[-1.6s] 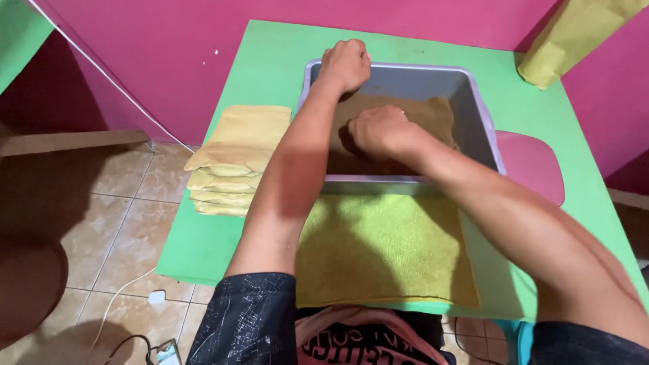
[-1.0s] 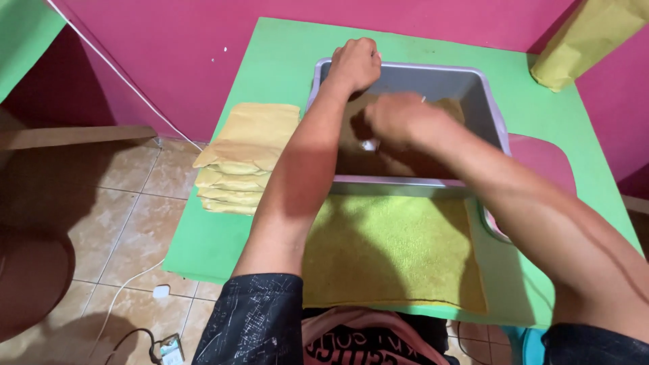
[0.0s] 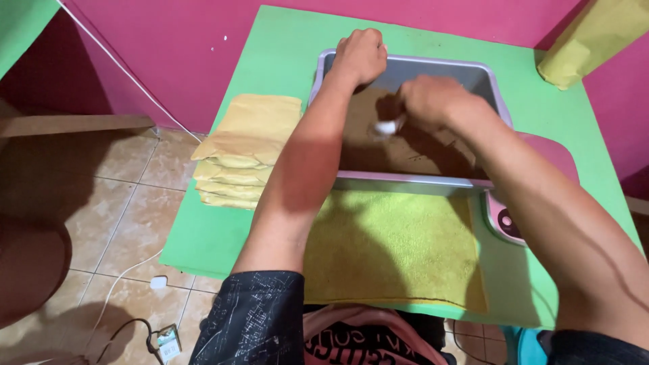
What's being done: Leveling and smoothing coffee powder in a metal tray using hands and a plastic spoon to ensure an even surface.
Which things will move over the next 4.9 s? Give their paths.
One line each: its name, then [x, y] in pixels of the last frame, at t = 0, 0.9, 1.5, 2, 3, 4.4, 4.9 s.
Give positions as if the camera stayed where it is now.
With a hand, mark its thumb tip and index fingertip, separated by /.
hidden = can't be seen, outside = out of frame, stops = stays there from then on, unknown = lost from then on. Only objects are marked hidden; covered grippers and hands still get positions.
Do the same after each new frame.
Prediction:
white plastic spoon: [396, 123] [406, 82] [408, 77] [386, 63] [419, 87] [386, 82] [369, 92]
left hand: [381, 45]/[374, 55] [378, 44]/[373, 54] [375, 43]/[369, 54] [375, 20]/[370, 42] [365, 38]/[356, 51] stops
right hand: [413, 113]/[397, 115] [385, 89]/[418, 88] [422, 68]/[423, 78] [405, 55]/[409, 61] [395, 95]/[436, 85] [390, 97]/[385, 84] [378, 95]/[378, 101]

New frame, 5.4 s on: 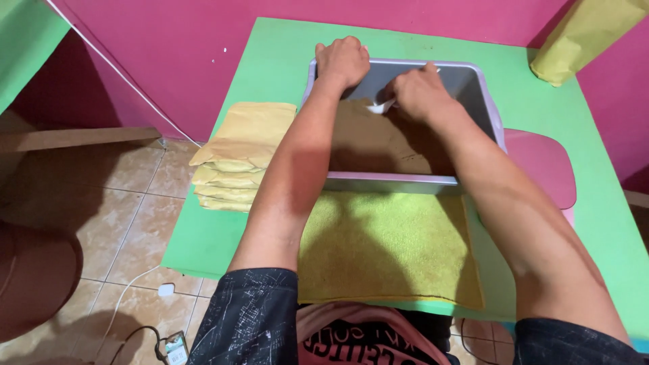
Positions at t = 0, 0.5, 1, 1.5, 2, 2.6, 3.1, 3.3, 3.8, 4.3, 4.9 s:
white plastic spoon: [390, 102] [378, 104] [411, 122] [411, 138] [401, 122] [438, 128] [409, 130] [395, 112] hidden hidden [471, 150]
right hand: [390, 109]/[379, 105] [391, 102]/[375, 106] [420, 119]/[413, 118] [423, 142]/[399, 125] [416, 113]/[408, 104] [427, 129]/[433, 102] [404, 108]/[405, 111] [395, 118]/[399, 112] [431, 96]/[432, 102] [450, 102]/[449, 101] [483, 135]/[484, 141]

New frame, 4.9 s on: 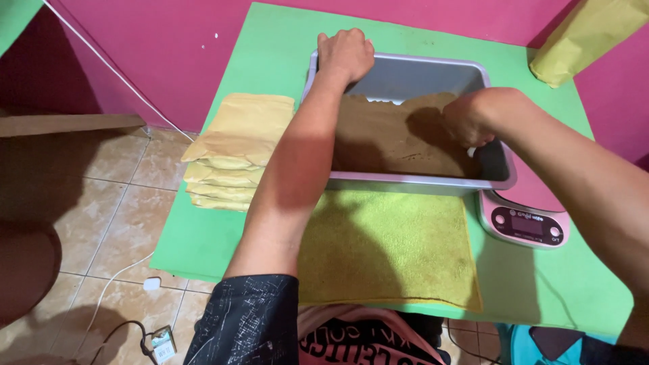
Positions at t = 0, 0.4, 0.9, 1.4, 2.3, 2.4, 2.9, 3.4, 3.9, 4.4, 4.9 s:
white plastic spoon: [472, 150] [445, 160] [404, 155] [365, 128] [394, 106] [389, 96] [363, 86] [343, 89] [345, 79] [346, 73] [341, 73]
left hand: [367, 40]/[359, 53] [368, 39]/[359, 52] [370, 39]/[359, 50] [369, 39]/[359, 50] [365, 39]/[358, 51] [359, 37]/[357, 44] [329, 8]/[336, 10] outside/[318, 4] outside [349, 21]/[329, 29] [268, 24]/[263, 35]
right hand: [484, 135]/[484, 142] [449, 162]/[443, 160] [418, 143]/[405, 156] [384, 120]/[380, 123] [420, 102]/[415, 107] [418, 95]/[390, 93] [387, 79]/[374, 87] [363, 83]/[356, 88] [361, 76]/[361, 82] [367, 70]/[360, 74] [361, 65]/[352, 72]

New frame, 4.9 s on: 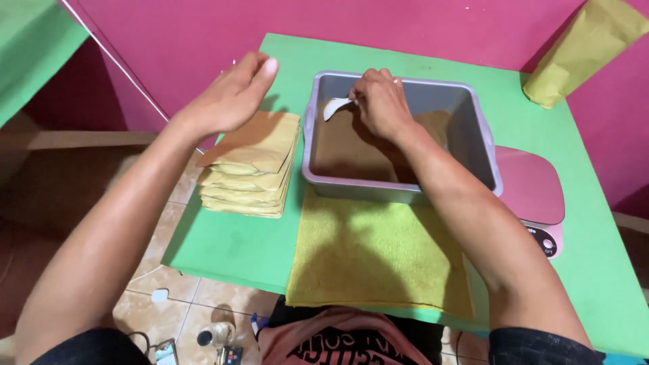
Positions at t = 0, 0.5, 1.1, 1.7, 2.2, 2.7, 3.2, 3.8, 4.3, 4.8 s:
white plastic spoon: [344, 101] [330, 104] [343, 103] [431, 124] [361, 106] [333, 113] [320, 114] [458, 178] [538, 210] [538, 210]
left hand: [275, 62]/[272, 70] outside/[355, 35] [339, 44]/[335, 59] [296, 77]/[303, 57] [213, 220]/[225, 198] [333, 38]/[333, 42] [344, 48]/[341, 74] [430, 179]/[421, 122] [509, 163]/[501, 103] [551, 94]/[544, 3]
right hand: [362, 95]/[354, 100] [339, 97]/[336, 100] [355, 92]/[348, 100] [441, 103]/[442, 110] [382, 96]/[377, 95] [348, 109]/[354, 97] [337, 91]/[335, 92] [461, 189]/[447, 186] [451, 138]/[448, 67] [552, 5]/outside

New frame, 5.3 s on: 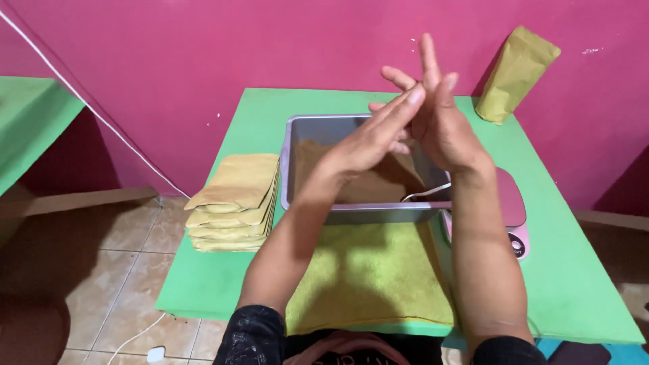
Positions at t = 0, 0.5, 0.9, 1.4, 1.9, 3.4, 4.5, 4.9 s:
left hand: [416, 94]/[430, 75] [390, 100]/[425, 94] [401, 120]/[424, 120] [401, 134]/[420, 136] [400, 133]/[411, 142] [385, 143]/[365, 96] [350, 329]/[350, 306] [287, 320]/[305, 307]
right hand: [454, 79]/[426, 39] [440, 82]/[381, 66] [405, 125]/[376, 84] [404, 137]/[377, 93] [403, 136]/[376, 99] [444, 110]/[445, 115] [462, 246]/[464, 239] [438, 332]/[438, 307]

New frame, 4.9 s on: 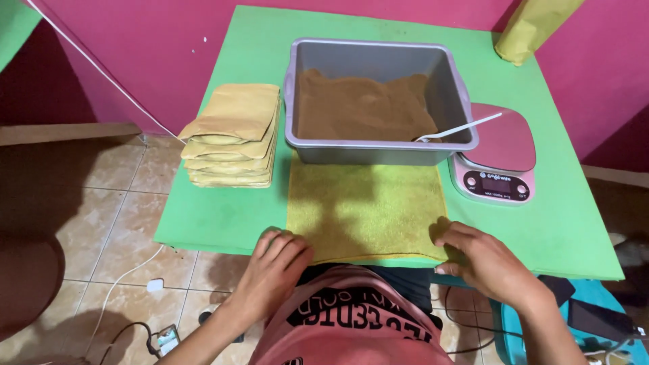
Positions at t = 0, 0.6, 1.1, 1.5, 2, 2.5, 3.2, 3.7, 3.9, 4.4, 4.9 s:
left hand: [293, 262]/[312, 250] [296, 257]/[307, 256] [293, 258]/[301, 257] [285, 256]/[298, 250] [300, 267]/[294, 258] [356, 264]/[348, 254] [362, 265]/[349, 250] [363, 264]/[351, 250] [364, 266]/[353, 250] [366, 267]/[352, 253] [356, 244]/[341, 202]
right hand: [439, 274]/[441, 251] [444, 264]/[437, 249] [449, 273]/[445, 266] [446, 280]/[444, 278] [442, 280]/[441, 274] [404, 271]/[410, 262] [403, 272]/[409, 257] [386, 171]/[396, 141] [397, 147]/[399, 145] [397, 141]/[395, 137] [417, 209]/[423, 192]

